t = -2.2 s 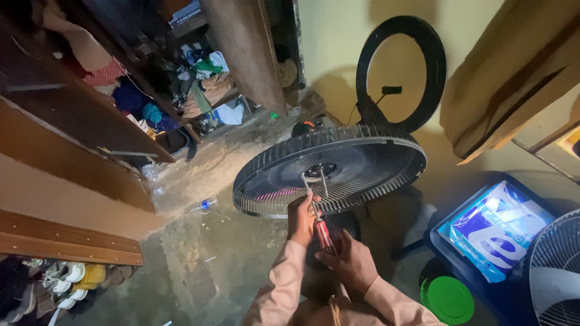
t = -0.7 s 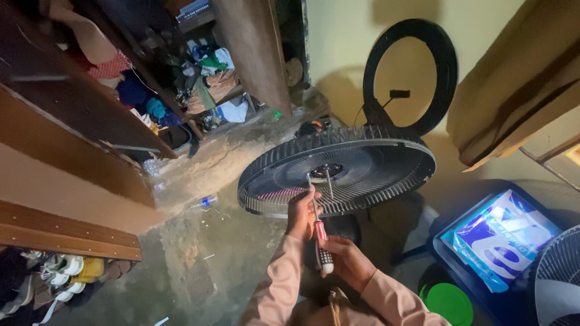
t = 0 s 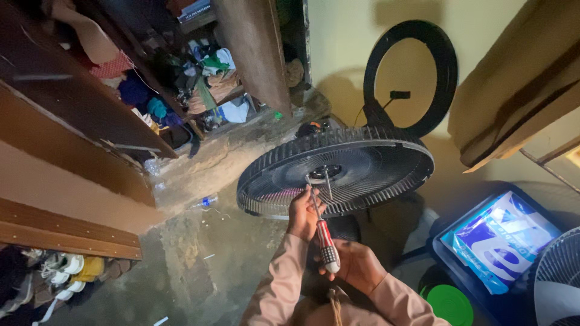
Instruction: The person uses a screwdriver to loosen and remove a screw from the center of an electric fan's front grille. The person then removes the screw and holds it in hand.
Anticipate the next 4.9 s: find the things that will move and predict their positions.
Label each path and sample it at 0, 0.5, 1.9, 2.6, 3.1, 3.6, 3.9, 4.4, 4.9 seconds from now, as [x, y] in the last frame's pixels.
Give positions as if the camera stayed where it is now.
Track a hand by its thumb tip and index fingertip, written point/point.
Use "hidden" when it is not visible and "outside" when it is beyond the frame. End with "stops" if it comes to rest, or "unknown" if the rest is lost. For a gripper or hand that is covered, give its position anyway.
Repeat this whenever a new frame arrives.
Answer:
red-handled screwdriver: [322, 226] [319, 231] [322, 231] [318, 232] [318, 231] [329, 230] [327, 229] [330, 229] [334, 232]
left hand: [307, 189]/[315, 193] [313, 188]/[320, 192] [313, 190]/[315, 190] [312, 192]/[315, 195] [311, 191]/[314, 191] [308, 186]/[310, 187] [307, 182]/[310, 183] [304, 182]/[308, 182] [305, 183]/[308, 187]
right hand: [341, 244]/[322, 245] [331, 247]/[320, 248] [322, 246]/[313, 245] [332, 244]/[316, 246] [330, 244]/[320, 246] [325, 245]/[329, 241] [338, 239]/[324, 236] [343, 237]/[333, 231] [334, 247]/[332, 241]

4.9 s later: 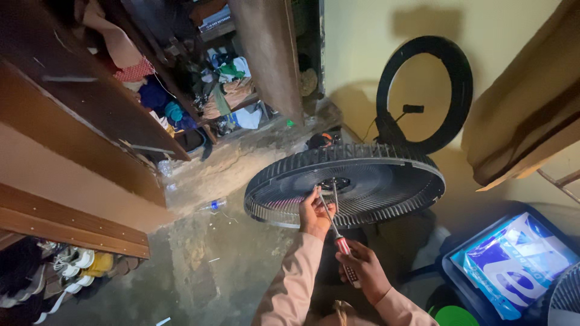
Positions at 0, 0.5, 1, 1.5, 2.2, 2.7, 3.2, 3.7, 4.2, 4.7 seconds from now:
red-handled screwdriver: [340, 239] [354, 241] [353, 244] [354, 249] [353, 242] [351, 235] [348, 234] [350, 235] [354, 234] [354, 235]
black round fan grille: [343, 185] [341, 191] [343, 198] [348, 202] [344, 195] stops
left hand: [313, 189]/[316, 193] [309, 197]/[311, 201] [318, 204]/[321, 213] [335, 204]/[336, 209] [333, 203]/[343, 214] [334, 195]/[341, 206] [333, 197]/[342, 206] [332, 198]/[341, 207] [335, 199]/[338, 214] [332, 201]/[338, 214]
right hand: [339, 255]/[337, 248] [353, 257]/[351, 250] [354, 260]/[349, 250] [357, 263]/[348, 254] [353, 255]/[346, 251] [353, 246]/[343, 240] [348, 248]/[341, 243] [349, 247]/[340, 240] [367, 242]/[351, 245] [372, 242]/[355, 246]

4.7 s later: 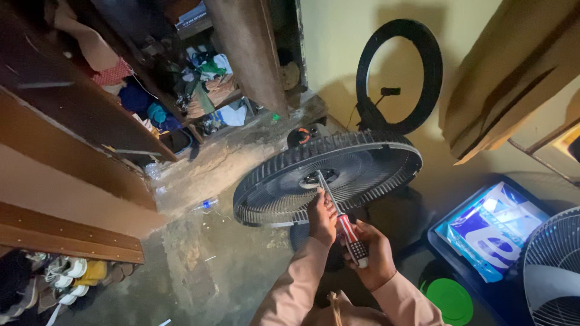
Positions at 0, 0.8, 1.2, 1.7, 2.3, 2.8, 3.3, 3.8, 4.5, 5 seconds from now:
right hand: [359, 223]/[343, 229] [361, 229]/[347, 232] [352, 232]/[359, 221] [355, 234]/[351, 224] [346, 232]/[338, 234] [349, 229]/[344, 223] [354, 234]/[342, 235] [348, 240]/[342, 228] [343, 234]/[341, 227] [345, 236]/[344, 229]

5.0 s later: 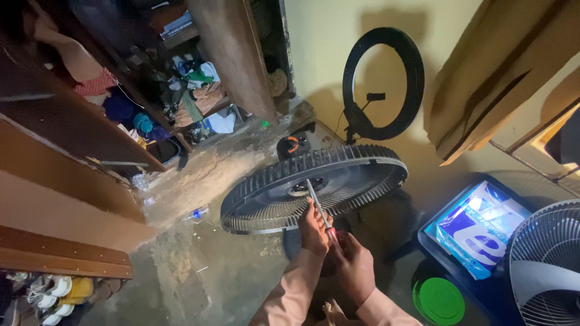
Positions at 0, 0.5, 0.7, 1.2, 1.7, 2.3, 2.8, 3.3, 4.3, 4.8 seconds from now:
red-handled screwdriver: [330, 228] [330, 231] [330, 229] [332, 228] [331, 231] [332, 228] [333, 226] [334, 223] [332, 219] [335, 215]
left hand: [308, 200]/[316, 211] [306, 201]/[313, 213] [307, 200]/[314, 210] [306, 200]/[314, 208] [308, 201]/[316, 211] [311, 200]/[322, 207] [313, 197]/[324, 201] [313, 194]/[317, 201] [313, 192]/[317, 199] [314, 194]/[323, 196]
right hand: [334, 242]/[334, 235] [345, 244]/[325, 238] [335, 247]/[333, 229] [336, 250]/[342, 229] [346, 239]/[331, 243] [344, 238]/[329, 247] [349, 239]/[334, 231] [339, 234]/[336, 228] [334, 241]/[338, 224] [349, 242]/[360, 227]

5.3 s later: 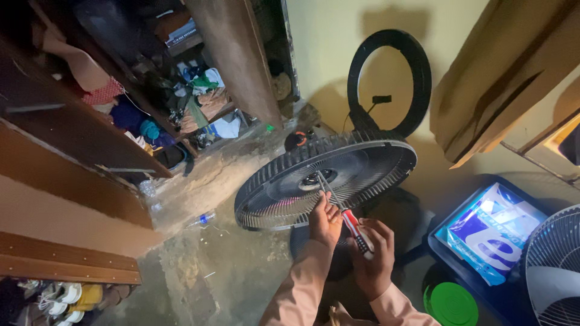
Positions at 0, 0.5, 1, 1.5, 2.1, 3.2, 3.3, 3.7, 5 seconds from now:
right hand: [350, 240]/[363, 229] [356, 243]/[364, 229] [362, 237]/[370, 222] [358, 245]/[367, 230] [359, 232]/[370, 224] [360, 238]/[368, 232] [360, 240]/[372, 228] [353, 247]/[357, 233] [354, 229]/[339, 220]

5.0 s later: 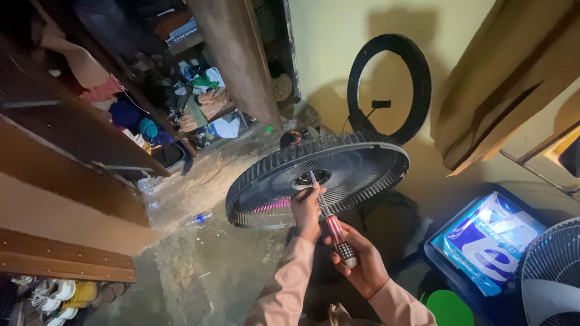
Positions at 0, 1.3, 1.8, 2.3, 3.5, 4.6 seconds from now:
red-handled screwdriver: [331, 219] [336, 218] [340, 224] [359, 228] [373, 135] [379, 141]
left hand: [317, 185]/[323, 191] [312, 174]/[305, 179] [310, 178]/[309, 180] [311, 181]/[310, 180] [309, 176]/[313, 175] [313, 179]/[318, 178]
right hand: [345, 231]/[331, 222] [340, 240]/[336, 221] [345, 246]/[341, 229] [361, 260]/[351, 240] [343, 138]/[343, 140] [346, 140]/[346, 145]

